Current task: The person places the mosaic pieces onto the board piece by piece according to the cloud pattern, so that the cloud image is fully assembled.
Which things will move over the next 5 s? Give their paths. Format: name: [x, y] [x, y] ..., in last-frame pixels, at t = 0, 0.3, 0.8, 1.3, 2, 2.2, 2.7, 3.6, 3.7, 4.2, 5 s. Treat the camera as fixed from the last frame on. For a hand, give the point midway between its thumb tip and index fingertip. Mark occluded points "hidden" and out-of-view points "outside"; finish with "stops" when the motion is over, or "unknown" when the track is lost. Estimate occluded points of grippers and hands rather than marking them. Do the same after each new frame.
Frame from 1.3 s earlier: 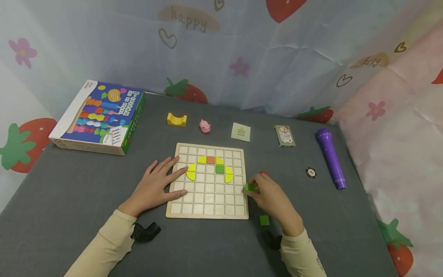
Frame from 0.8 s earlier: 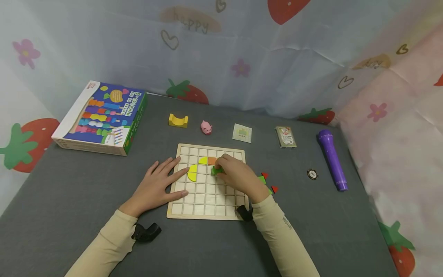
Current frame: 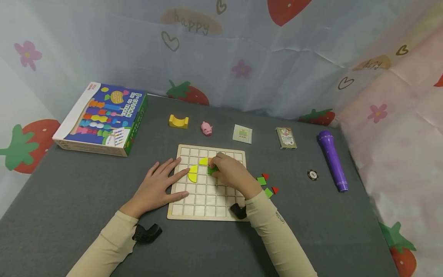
green square tile: [262, 181] [262, 181] [262, 181] [261, 179] [253, 179] [254, 179] [246, 170] [204, 171] stops
right hand: [210, 170] [215, 169] [251, 170] [256, 177] [249, 173] [249, 177] [242, 170] [205, 169] [204, 169] [203, 170] [258, 185]

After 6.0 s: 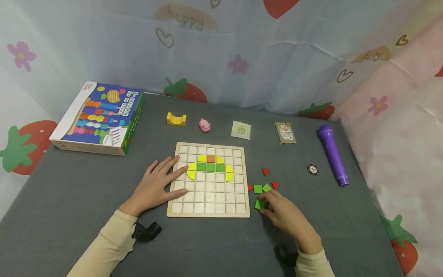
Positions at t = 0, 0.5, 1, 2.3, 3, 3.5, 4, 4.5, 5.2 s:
green square tile: [260, 205] [237, 184] [224, 177] [220, 177] stops
green square tile: [258, 189] [258, 189] [258, 189] [258, 189] [258, 188] [258, 184] [234, 178] [213, 176] [210, 176]
right hand: [254, 202] [235, 185] [223, 178] [229, 171] [253, 185] [253, 183] [234, 176] [213, 176] [210, 176]

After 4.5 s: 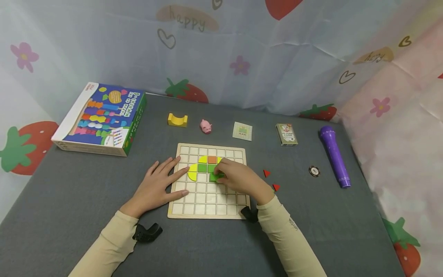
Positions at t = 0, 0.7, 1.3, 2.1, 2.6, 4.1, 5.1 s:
green square tile: [268, 188] [268, 188] [268, 188] [268, 188] [268, 188] [200, 177] [202, 177]
right hand: [214, 177] [211, 177] [223, 174] [257, 186] [260, 184] [199, 177] [262, 172]

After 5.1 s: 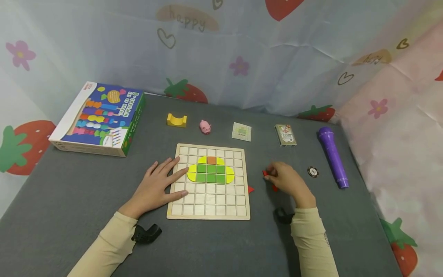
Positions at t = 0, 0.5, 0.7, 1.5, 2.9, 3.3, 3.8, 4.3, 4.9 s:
red triangle tile: [266, 174] [264, 175] [261, 174] [222, 189] stops
red triangle tile: [276, 189] [276, 189] [276, 189] [276, 189] hidden [274, 186] [274, 186] [263, 181] [230, 184]
right hand: [261, 172] [260, 173] [257, 172] [219, 185] [251, 175] [267, 184] [267, 184] [254, 179] [228, 181]

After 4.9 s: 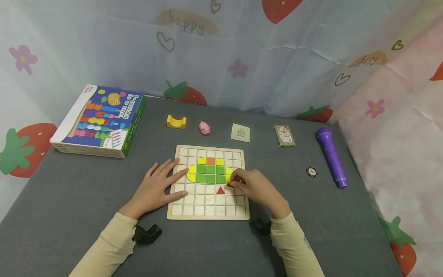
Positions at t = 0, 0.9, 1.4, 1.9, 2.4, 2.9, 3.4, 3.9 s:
red triangle tile: [230, 185] [209, 191] [210, 190] [210, 190] [210, 190] [210, 190] [210, 190] hidden
red triangle tile: [250, 190] [250, 190] [250, 190] [250, 190] [250, 189] [251, 186] [223, 183] [201, 188]
right hand: [228, 181] [208, 186] [212, 182] [247, 182] [245, 187] [245, 184] [220, 180] [200, 183]

